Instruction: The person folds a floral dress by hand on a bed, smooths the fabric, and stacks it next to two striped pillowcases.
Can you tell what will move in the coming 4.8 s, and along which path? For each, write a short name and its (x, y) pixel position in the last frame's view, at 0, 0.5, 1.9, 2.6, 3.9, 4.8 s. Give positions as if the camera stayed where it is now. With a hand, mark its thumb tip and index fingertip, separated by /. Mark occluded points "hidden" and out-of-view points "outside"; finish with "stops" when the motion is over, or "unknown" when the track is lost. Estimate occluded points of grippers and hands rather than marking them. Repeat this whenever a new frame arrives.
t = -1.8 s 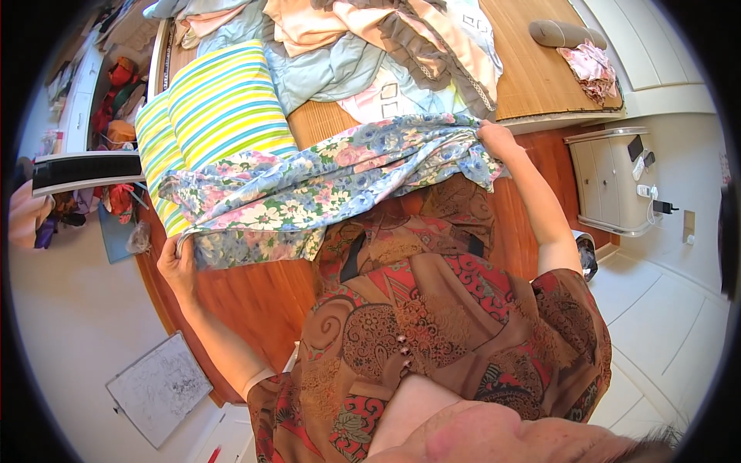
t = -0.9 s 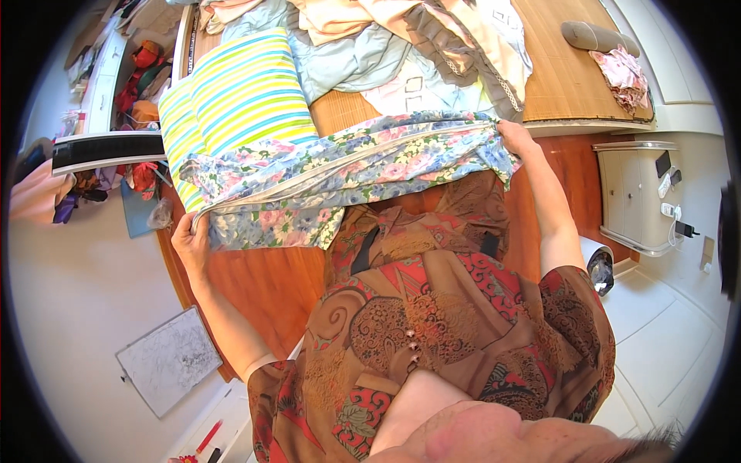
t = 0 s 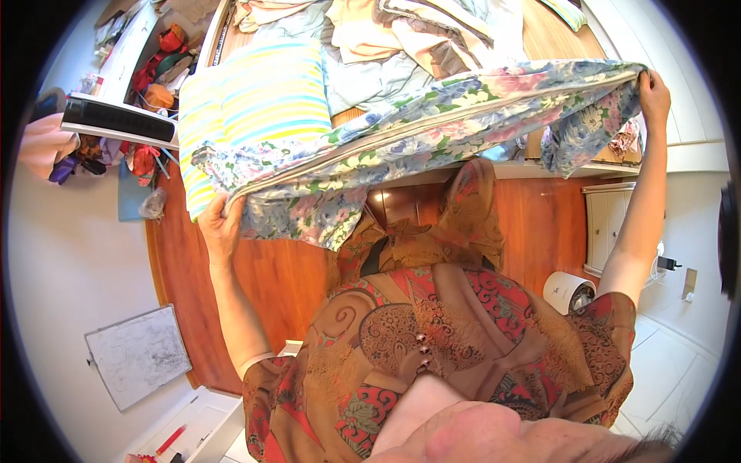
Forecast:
blue and pink floral dress: (394, 141) (401, 179) (447, 113) (398, 151) (400, 195) (391, 191)
left hand: (240, 197)/(235, 203) (277, 221)/(270, 218) (410, 168)/(410, 167) (359, 204)/(355, 193) (224, 227)/(202, 217) (211, 220)/(207, 210)
right hand: (642, 69)/(644, 66) (646, 141)/(641, 135) (503, 149)/(507, 133) (453, 167)/(441, 155) (488, 224)/(479, 214) (337, 207)/(322, 201)

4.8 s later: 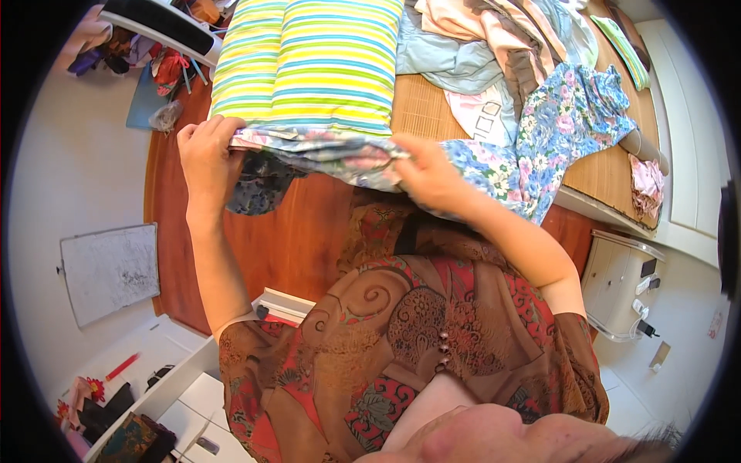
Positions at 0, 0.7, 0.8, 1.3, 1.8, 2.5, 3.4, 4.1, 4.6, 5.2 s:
blue and pink floral dress: (457, 168) (353, 167) (332, 172) (408, 189) (408, 136) (467, 124) (459, 178) (424, 181) (422, 203) (440, 230)
left hand: (242, 138)/(242, 125) (124, 131)/(129, 116) (117, 121)/(112, 110) (306, 49)/(324, 43) (347, 62)/(364, 56) (362, 135)/(387, 106) (283, 135)/(318, 121) (208, 145)/(234, 123) (191, 108)/(219, 100) (318, 238)/(311, 229)
right hand: (395, 165)/(378, 153) (414, 190)/(390, 180) (424, 208)/(399, 186) (415, 229)/(383, 191) (425, 179)/(398, 124) (566, 78)/(512, 45) (446, 138)/(408, 132) (518, 200)/(491, 180) (501, 270)/(477, 247) (478, 319)/(475, 272)

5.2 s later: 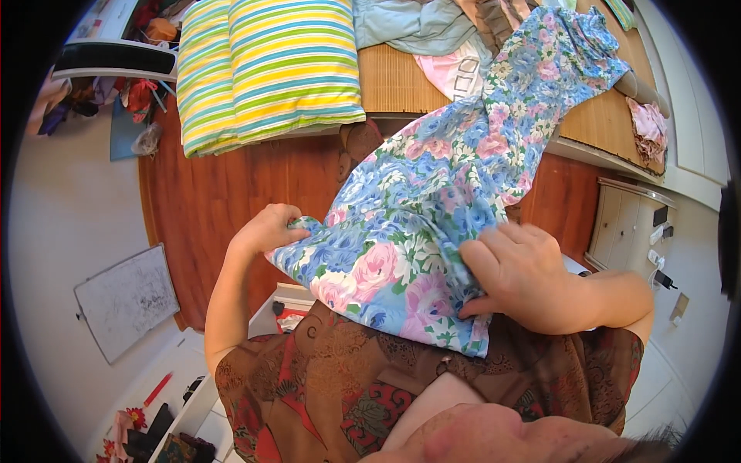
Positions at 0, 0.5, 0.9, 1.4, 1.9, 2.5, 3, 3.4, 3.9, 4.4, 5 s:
blue and pink floral dress: (428, 208) (425, 202) (423, 204) (440, 191) (447, 139) (497, 105) (471, 194) (475, 189) (467, 171) stops
left hand: (307, 234)/(300, 225) (275, 214)/(287, 200) (315, 220)/(307, 192) (261, 167)/(266, 150) (246, 85)/(279, 75) (214, 11)/(241, 1) (361, 194)/(372, 193) (347, 187)/(357, 175) (345, 177)/(363, 181) (347, 176)/(363, 180) (360, 190)/(360, 172)
right hand: (477, 304)/(467, 255) (486, 321)/(413, 265) (486, 323)/(419, 262) (497, 308)/(451, 248) (546, 175)/(517, 158) (671, 193)/(660, 156) (541, 288)/(531, 270) (533, 276)/(537, 225) (418, 213)/(403, 189) (425, 219)/(403, 207) (424, 222)/(402, 211)

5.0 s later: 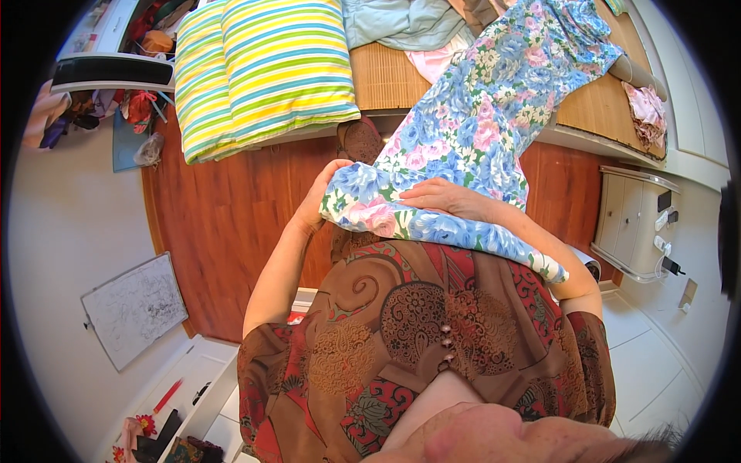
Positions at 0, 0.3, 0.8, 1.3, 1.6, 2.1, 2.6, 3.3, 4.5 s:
blue and pink floral dress: (457, 162) (461, 161) (473, 153) (480, 135) (497, 114) (483, 169) (480, 170) (484, 165) (506, 140)
left hand: (357, 186)/(357, 168) (327, 193)/(324, 168) (378, 179)/(380, 153) (376, 133)/(388, 137) (368, 65)/(373, 65) (365, 161)/(372, 176) (386, 154)/(390, 164) (383, 164)/(385, 175) (422, 121)/(425, 121)
right hand: (423, 214)/(400, 204) (427, 212)/(404, 202) (449, 209)/(430, 194) (545, 205)/(519, 196) (574, 153)/(561, 141) (537, 280)/(536, 285) (505, 185)/(496, 171) (498, 215)/(494, 195) (580, 239)/(546, 215)

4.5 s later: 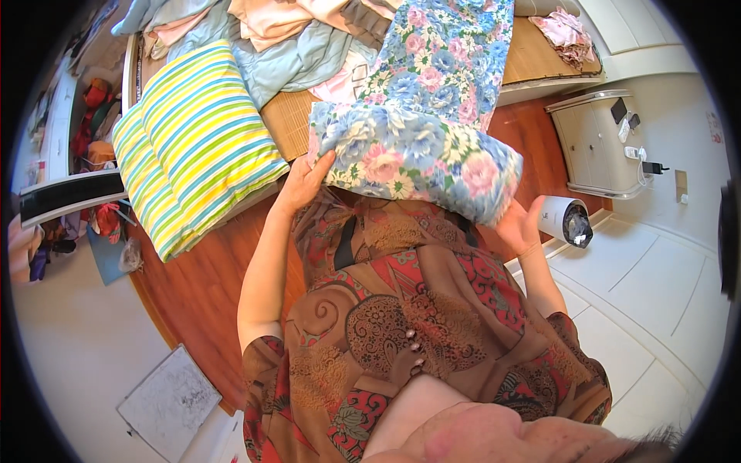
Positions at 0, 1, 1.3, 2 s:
blue and pink floral dress: (419, 133) (424, 156) (424, 157) (429, 133)
left hand: (332, 154)/(338, 151) (340, 179)/(345, 179) (340, 211)/(329, 163) (346, 167)/(338, 139)
right hand: (538, 192)/(493, 184) (486, 225)/(481, 222) (486, 235)/(488, 225) (402, 163)/(393, 146)

